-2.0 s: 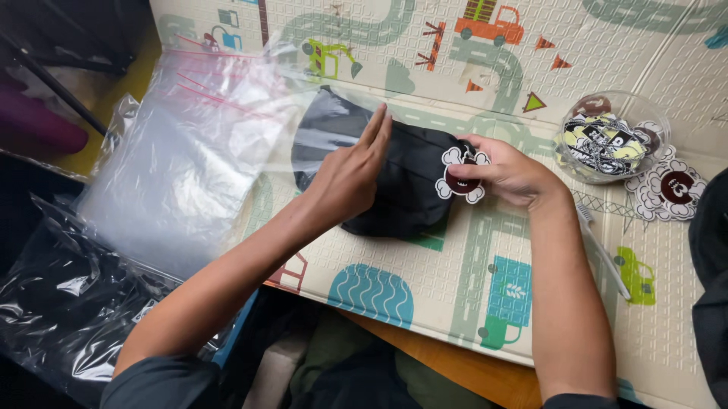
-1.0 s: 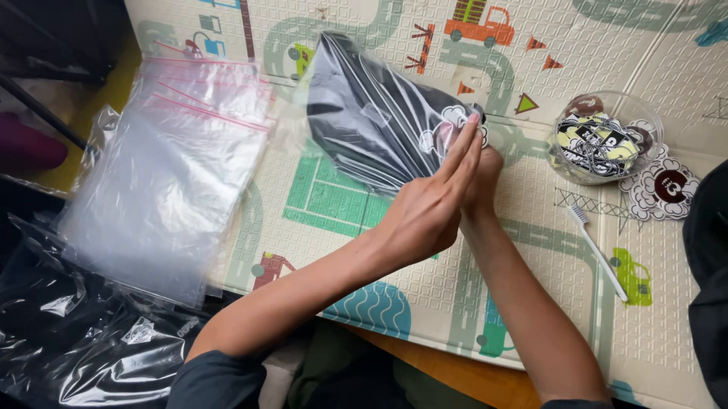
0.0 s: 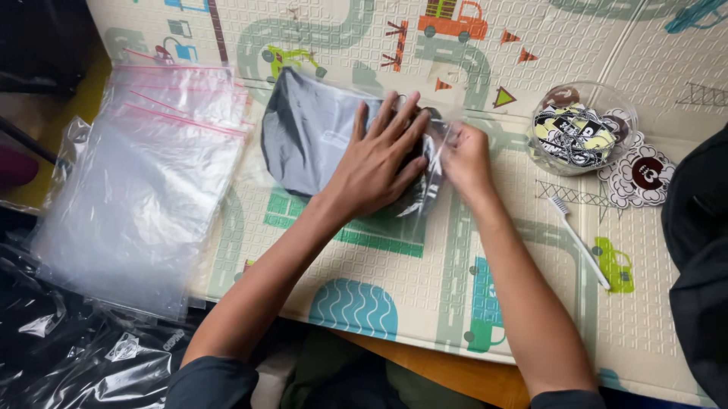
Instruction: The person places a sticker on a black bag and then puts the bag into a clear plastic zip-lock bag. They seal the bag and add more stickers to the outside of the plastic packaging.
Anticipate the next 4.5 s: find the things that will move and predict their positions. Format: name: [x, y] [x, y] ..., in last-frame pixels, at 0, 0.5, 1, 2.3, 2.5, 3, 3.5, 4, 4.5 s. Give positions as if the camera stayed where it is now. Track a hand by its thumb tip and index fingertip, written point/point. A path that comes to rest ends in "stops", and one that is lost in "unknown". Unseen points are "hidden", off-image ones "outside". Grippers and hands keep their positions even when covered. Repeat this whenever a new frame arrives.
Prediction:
left hand: [424, 160]/[429, 113] [437, 147]/[434, 137] [427, 152]/[436, 112] stops
right hand: [424, 128]/[426, 127] [472, 109]/[466, 115] [448, 120]/[446, 124] [448, 120]/[449, 126] [448, 119]/[450, 124] [454, 119]/[453, 126] [450, 124]/[449, 128] [453, 120]/[451, 127] [449, 131]/[452, 137]

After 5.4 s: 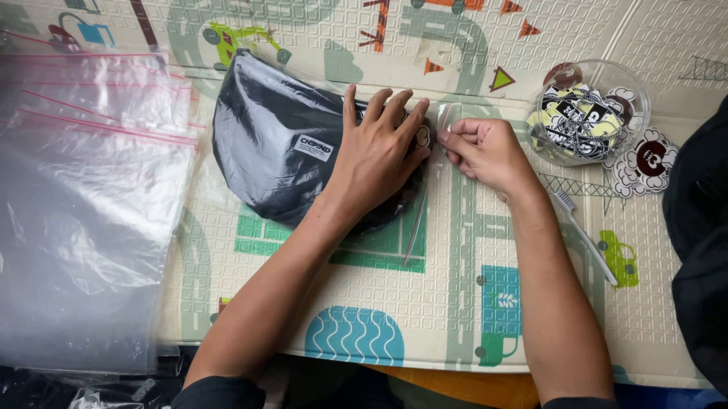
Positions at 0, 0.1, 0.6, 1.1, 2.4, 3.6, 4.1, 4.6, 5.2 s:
skull and crossbones tag: [422, 136] [422, 135] [421, 128] [421, 128] [417, 123] [414, 116] stops
left hand: [423, 152]/[426, 103] [423, 152]/[426, 102] [422, 152]/[424, 100] [423, 153]/[424, 102] [425, 155]/[425, 99] [424, 148]/[420, 87] stops
right hand: [440, 136]/[443, 147] [440, 134]/[442, 143] [442, 133]/[445, 140] [444, 135]/[443, 138] [443, 136]/[445, 146] [440, 143]/[449, 153] [439, 148]/[445, 166] [438, 156]/[445, 167] [441, 165]/[449, 180]

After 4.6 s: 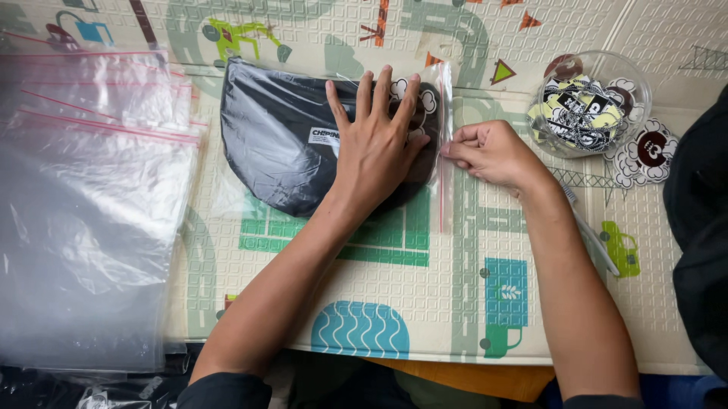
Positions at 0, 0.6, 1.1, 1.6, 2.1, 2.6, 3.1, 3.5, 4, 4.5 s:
left hand: [425, 138]/[417, 78] [428, 139]/[419, 80] [427, 139]/[420, 81] [353, 65]/[363, 35] [454, 186]/[452, 164] [447, 180]/[453, 160] stops
right hand: [440, 149]/[447, 161] [442, 159]/[451, 173] [442, 174]/[444, 188] [449, 170]/[447, 180] [565, 108]/[562, 98] [562, 151]/[570, 117] [563, 139]/[572, 123] [572, 146]/[577, 107] [565, 148]/[564, 122] [567, 142]/[564, 131]

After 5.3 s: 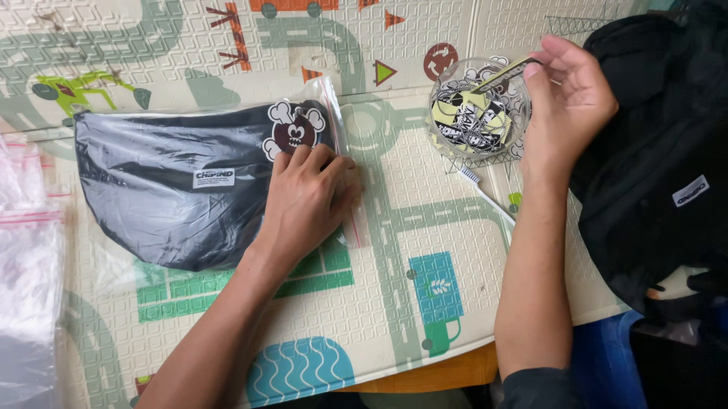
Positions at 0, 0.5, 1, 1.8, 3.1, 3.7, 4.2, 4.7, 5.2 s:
black rectangular logo sticker: [507, 73] [411, 118] [371, 148] [364, 165] [357, 168] stops
black rectangular logo sticker: hidden hidden [399, 118] [357, 165] [450, 101] stops
left hand: [350, 184]/[349, 170] [330, 144]/[365, 148] [345, 160]/[341, 144] [363, 176]/[353, 160] [359, 167]/[358, 173] [359, 168]/[360, 174] stops
right hand: [529, 63]/[546, 41] [437, 100]/[442, 82] [417, 107]/[418, 99] [369, 138]/[378, 125] [501, 117]/[496, 94] [512, 87]/[513, 68] [518, 114]/[523, 89] [501, 126]/[486, 108] [487, 131]/[474, 118]

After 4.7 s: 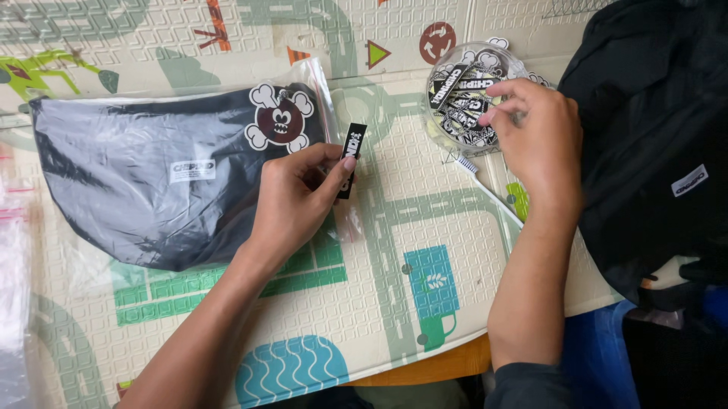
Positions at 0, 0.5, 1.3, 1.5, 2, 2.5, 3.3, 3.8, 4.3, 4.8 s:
right hand: [501, 113]/[486, 94] [487, 119]/[472, 105] [499, 104]/[497, 87] [487, 89]/[497, 64] [488, 94]/[496, 54] [489, 111]/[495, 56] [481, 98]/[477, 82] [456, 138]/[460, 102] [463, 94]/[462, 85] [369, 135]/[365, 120]

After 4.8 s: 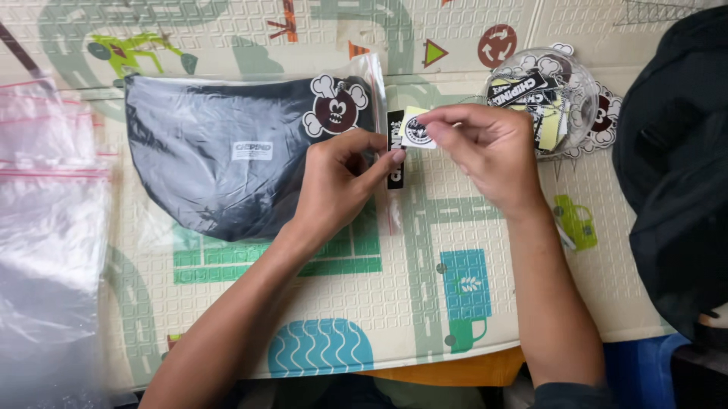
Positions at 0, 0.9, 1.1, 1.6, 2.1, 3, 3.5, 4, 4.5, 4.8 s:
skull and crossbones tag: [336, 108] [336, 108] [336, 108] [336, 108] [336, 108] [336, 108] [336, 108] [336, 108] [338, 113] [339, 123]
black rectangular logo sticker: [395, 149] [387, 151] [383, 143] [376, 145] [401, 167] [416, 174] hidden hidden hidden hidden
white sticker with round logo: [419, 128] [396, 131] [402, 130] [398, 136] [413, 159] [406, 158] [405, 161] [404, 165] [403, 168] [400, 179]
white sticker with round logo: hidden [419, 132] [433, 128] [499, 97] [530, 118] stops
left hand: [400, 155]/[391, 154] [386, 145]/[389, 152] [382, 139]/[388, 146] [381, 134]/[379, 157] [399, 159]/[406, 162] [370, 156]/[365, 160] [371, 183]/[360, 165] [367, 152]/[366, 153] [371, 149]/[362, 152] [361, 155]/[363, 166]
right hand: [425, 129]/[422, 115] [419, 135]/[420, 118] [424, 121]/[424, 120] [499, 99]/[500, 83] [409, 147]/[407, 139] [404, 145]/[396, 136] [403, 142]/[392, 142] [380, 155]/[375, 163] [366, 163]/[377, 170] [361, 184]/[374, 190]

